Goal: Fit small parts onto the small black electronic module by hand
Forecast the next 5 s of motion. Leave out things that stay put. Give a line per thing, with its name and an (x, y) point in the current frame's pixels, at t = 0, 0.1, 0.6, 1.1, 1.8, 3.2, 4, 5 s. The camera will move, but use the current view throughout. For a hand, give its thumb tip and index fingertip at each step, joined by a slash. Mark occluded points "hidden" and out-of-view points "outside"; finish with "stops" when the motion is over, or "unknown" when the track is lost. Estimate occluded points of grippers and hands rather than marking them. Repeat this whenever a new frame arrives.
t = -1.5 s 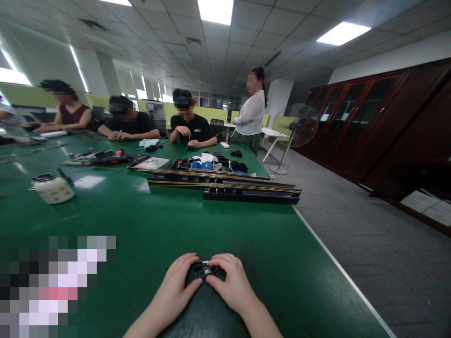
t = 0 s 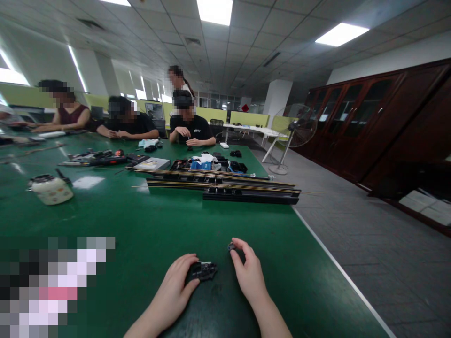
tiny dark metallic part: (231, 247) (233, 245) (238, 243) (234, 247) (212, 265) hidden hidden hidden
left hand: (194, 277)/(200, 262) (194, 277)/(200, 262) (194, 278)/(199, 262) (194, 277)/(200, 263) (193, 278)/(199, 263) (197, 273)/(199, 255) (200, 269)/(199, 256) (200, 267)/(200, 256)
right hand: (234, 250)/(232, 240) (236, 249)/(234, 239) (240, 247)/(238, 236) (237, 251)/(234, 239) (213, 271)/(209, 261) (212, 278)/(209, 260) (212, 267)/(215, 252) (210, 269)/(213, 255)

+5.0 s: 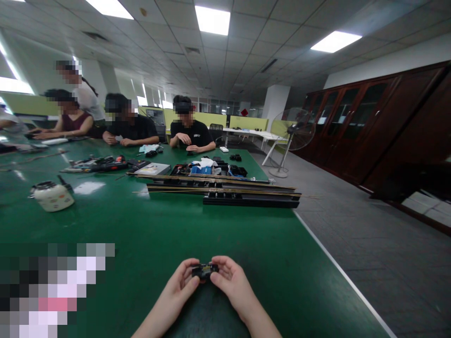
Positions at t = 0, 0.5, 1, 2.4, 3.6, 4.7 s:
right hand: (209, 276)/(213, 262) (208, 277)/(213, 262) (209, 279)/(212, 260) (205, 279)/(206, 263) (211, 272)/(209, 265) (242, 249)/(243, 240)

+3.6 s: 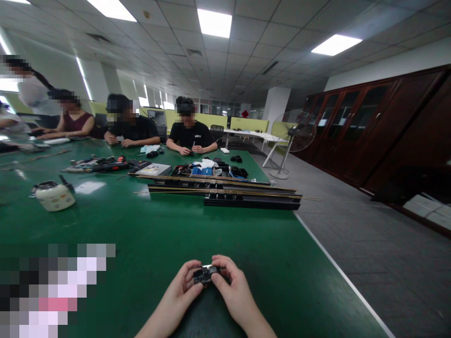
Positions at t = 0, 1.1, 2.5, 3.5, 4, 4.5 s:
tiny dark metallic part: hidden (243, 248) (212, 273) hidden hidden hidden
right hand: (212, 274)/(210, 267) (244, 251)/(244, 242) (213, 280)/(209, 270) (209, 287)/(206, 273) (215, 282)/(211, 262) (213, 281)/(207, 273)

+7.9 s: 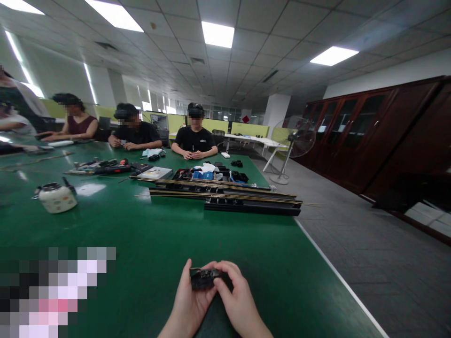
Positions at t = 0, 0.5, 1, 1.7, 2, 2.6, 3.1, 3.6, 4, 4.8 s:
small black electronic module: (204, 279) (204, 277) (203, 279) (205, 279) (204, 280) (205, 282) (205, 282) (213, 277) (215, 277) (209, 282)
tiny dark metallic part: (215, 274) (234, 260) (240, 256) (232, 263) (215, 276) hidden hidden hidden hidden hidden
left hand: (197, 262)/(209, 264) (196, 260)/(214, 262) (198, 260)/(212, 264) (200, 260)/(212, 269) (199, 261)/(208, 269) (199, 262)/(206, 269) (201, 261)/(208, 268) (208, 261)/(210, 262) (212, 291)/(212, 269) (204, 292)/(207, 277)
right hand: (219, 281)/(213, 270) (236, 263)/(234, 252) (241, 260)/(240, 248) (233, 268)/(231, 258) (217, 282)/(214, 271) (212, 292)/(205, 283) (213, 293)/(204, 285) (222, 288)/(216, 267) (224, 289)/(219, 265) (218, 295)/(213, 277)

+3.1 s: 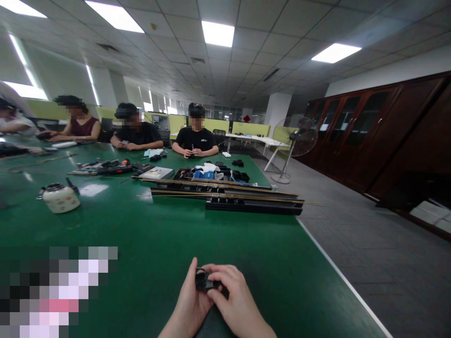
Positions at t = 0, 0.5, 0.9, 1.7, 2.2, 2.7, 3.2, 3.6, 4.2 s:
small black electronic module: (206, 281) (214, 276) (216, 276) (209, 281) stops
tiny dark metallic part: hidden hidden hidden hidden hidden (218, 274) (234, 261) (240, 257) (244, 256)
left hand: (201, 260)/(209, 267) (209, 261)/(211, 261) (213, 290)/(212, 268) (204, 291)/(208, 276) (204, 290)/(207, 274) (201, 291)/(206, 274) (201, 289)/(206, 269) stops
right hand: (213, 292)/(204, 284) (222, 287)/(216, 266) (224, 288)/(220, 264) (219, 294)/(213, 276) (216, 288)/(211, 279) (222, 278)/(218, 268) (235, 265)/(234, 254) (242, 261)/(240, 250) (245, 260)/(242, 249)

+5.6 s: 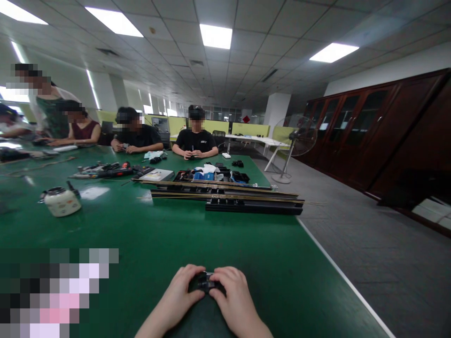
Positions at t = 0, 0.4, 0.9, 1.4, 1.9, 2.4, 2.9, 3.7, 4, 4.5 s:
small black electronic module: (204, 283) (206, 284) (210, 274) (212, 270) (212, 270) stops
left hand: (201, 291)/(207, 273) (201, 293)/(208, 274) (205, 284)/(208, 262) (209, 277)/(207, 259) (209, 278)/(208, 261) (208, 277)/(208, 258) (208, 276)/(208, 260) stops
right hand: (213, 290)/(208, 282) (215, 295)/(209, 281) (220, 282)/(218, 265) (219, 275)/(223, 259) (218, 275)/(222, 260) (218, 276)/(220, 261) (219, 275)/(221, 262) (218, 278)/(219, 262) (217, 282)/(215, 268) (217, 282)/(215, 270)

